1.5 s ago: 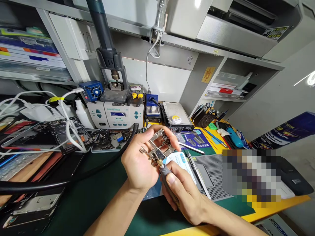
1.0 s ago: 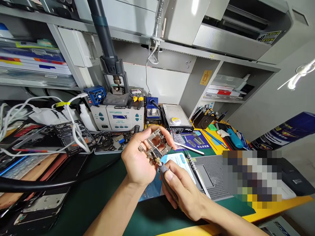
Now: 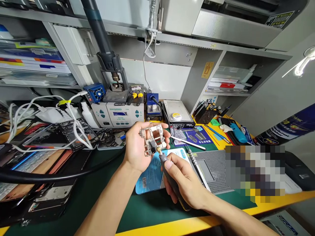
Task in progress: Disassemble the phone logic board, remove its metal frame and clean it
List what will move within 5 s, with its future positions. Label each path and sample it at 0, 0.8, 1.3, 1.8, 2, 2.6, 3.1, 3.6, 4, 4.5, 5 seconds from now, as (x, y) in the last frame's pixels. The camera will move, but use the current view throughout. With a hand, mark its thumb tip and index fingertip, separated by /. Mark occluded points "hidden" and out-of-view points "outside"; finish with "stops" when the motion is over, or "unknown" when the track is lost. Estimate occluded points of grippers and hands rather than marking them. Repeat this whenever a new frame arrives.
phone logic board: (154, 140) (158, 136) (159, 136) (159, 136) (158, 136) (158, 134) (159, 134) (157, 132) (158, 133) stops
left hand: (150, 121)/(167, 123) (151, 118)/(169, 119) (152, 117)/(169, 117) (148, 121)/(167, 118) (146, 123)/(166, 117) (143, 126)/(162, 117) (145, 128)/(162, 115) (143, 125)/(162, 118) (144, 123)/(162, 114) (145, 126)/(162, 116) (145, 128)/(161, 114)

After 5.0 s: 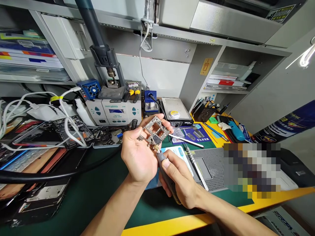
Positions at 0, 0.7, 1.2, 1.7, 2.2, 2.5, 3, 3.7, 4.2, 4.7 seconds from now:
left hand: (140, 125)/(157, 111) (141, 119)/(159, 114) (136, 114)/(158, 115) (139, 113)/(164, 117) (139, 112)/(166, 118) (140, 113)/(165, 116) (139, 112)/(163, 112) (140, 115)/(166, 116) (145, 126)/(170, 119) (133, 117)/(159, 112)
right hand: (163, 160)/(162, 171) (163, 156)/(165, 168) (164, 154)/(167, 166) (163, 154)/(165, 167) (163, 156)/(167, 168) (163, 158)/(165, 169) (165, 160)/(165, 169) (163, 160)/(164, 170) (164, 165)/(164, 174) (171, 162)/(168, 171)

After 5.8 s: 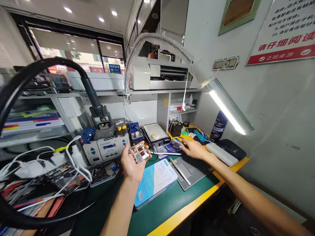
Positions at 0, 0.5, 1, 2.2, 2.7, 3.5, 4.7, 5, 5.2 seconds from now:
phone logic board: (139, 153) (131, 160) (128, 164) (138, 167) (138, 166) (142, 166) (139, 167) (138, 169) (137, 169)
yellow and black pliers: (122, 128) (122, 128) (126, 121) (151, 184) (151, 184) (152, 186) stops
left hand: (128, 143)/(142, 142) (124, 149)/(134, 150) (119, 152)/(131, 152) (134, 157)/(146, 155) (135, 157)/(147, 156) (140, 161)/(149, 158) (135, 163)/(147, 158) stops
right hand: (179, 147)/(180, 143) (132, 136)/(136, 132) (124, 123)/(128, 122) (153, 204)/(149, 199) (154, 203)/(150, 199) (157, 200)/(153, 200) (157, 194)/(157, 195) (159, 193)/(156, 200) (160, 193)/(158, 199)

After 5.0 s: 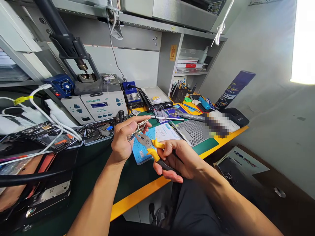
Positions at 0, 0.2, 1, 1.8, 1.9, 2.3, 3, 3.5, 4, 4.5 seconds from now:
phone logic board: (139, 128) (139, 129) (139, 130) (135, 136) (135, 137) (135, 139) (139, 140) (140, 140) (134, 124) (135, 124)
yellow and black pliers: (155, 147) (155, 149) (158, 153) (164, 157) (163, 158) (160, 160) (161, 162) (162, 162) (160, 153) (162, 138)
left hand: (134, 123)/(151, 118) (134, 123)/(151, 118) (131, 122)/(153, 121) (127, 127)/(154, 126) (127, 127)/(154, 128) (124, 127)/(155, 132) (127, 127)/(159, 135) (128, 126)/(155, 134) (123, 108)/(144, 108) (125, 105)/(140, 110)
right hand: (165, 154)/(162, 161) (167, 153)/(164, 159) (167, 153)/(172, 164) (159, 153)/(169, 170) (160, 153)/(168, 169) (163, 157)/(169, 168) (159, 157)/(167, 167) (158, 155)/(167, 166) (172, 164)/(169, 164) (168, 151)/(159, 146)

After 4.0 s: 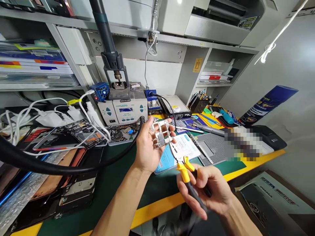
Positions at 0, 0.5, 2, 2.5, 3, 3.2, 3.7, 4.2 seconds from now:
phone logic board: (161, 134) (162, 133) (164, 139) (165, 141) (166, 134) (163, 134) (162, 135) (167, 137)
yellow and black pliers: (184, 167) (185, 151) (185, 143) (187, 145) (187, 146) (187, 151) (179, 168) (179, 170)
left hand: (153, 117)/(172, 119) (156, 115)/(167, 120) (163, 118)/(168, 129) (166, 119)/(171, 127) (160, 117)/(172, 123) (151, 119)/(172, 121) (149, 127)/(172, 123) (155, 132)/(177, 127)
right hand: (197, 182)/(195, 182) (192, 166)/(183, 160) (202, 158)/(187, 147) (202, 157)/(190, 147) (203, 160)/(191, 147) (199, 166)/(189, 157) (191, 193)/(177, 182) (201, 196)/(189, 190)

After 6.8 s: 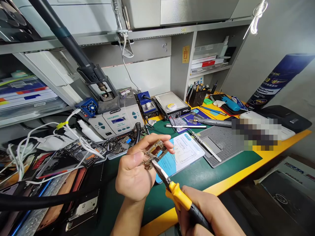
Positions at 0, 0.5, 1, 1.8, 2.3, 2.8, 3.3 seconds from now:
phone logic board: (155, 153) (154, 154) (157, 155) (163, 154) stops
yellow and black pliers: hidden hidden hidden (195, 171) (197, 172) (199, 172) (187, 176)
left hand: (143, 152)/(170, 139) (142, 153)/(170, 139) (152, 152)/(177, 144) (154, 138)/(175, 140) (154, 138)/(174, 140) (154, 137)/(175, 139) (152, 137)/(173, 133)

